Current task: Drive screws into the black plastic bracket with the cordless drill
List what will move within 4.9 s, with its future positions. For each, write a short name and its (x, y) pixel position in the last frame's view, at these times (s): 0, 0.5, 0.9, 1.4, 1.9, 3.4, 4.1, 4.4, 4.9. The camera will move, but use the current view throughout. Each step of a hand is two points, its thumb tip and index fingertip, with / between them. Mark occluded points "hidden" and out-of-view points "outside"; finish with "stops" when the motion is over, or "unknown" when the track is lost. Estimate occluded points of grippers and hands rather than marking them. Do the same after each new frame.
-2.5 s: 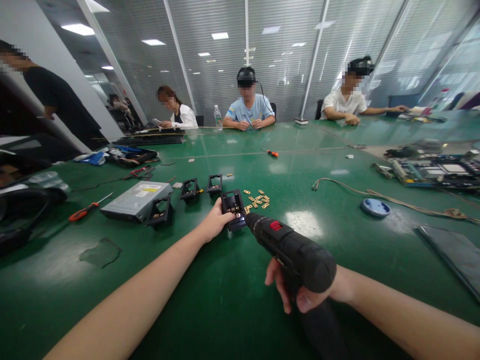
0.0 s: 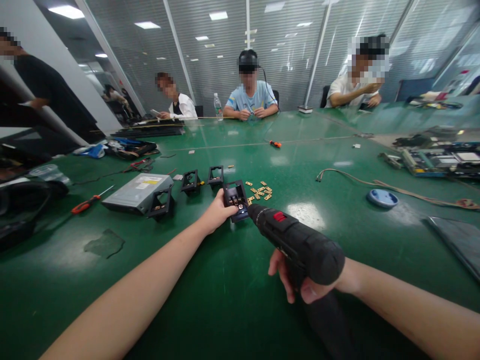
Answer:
left hand: (240, 209)/(235, 193) (240, 207)/(236, 192) (239, 208)/(235, 193) (238, 207)/(235, 191) (237, 207)/(233, 193) (239, 207)/(234, 193) (241, 206)/(234, 192) (238, 198)/(235, 190) (244, 208)/(235, 192)

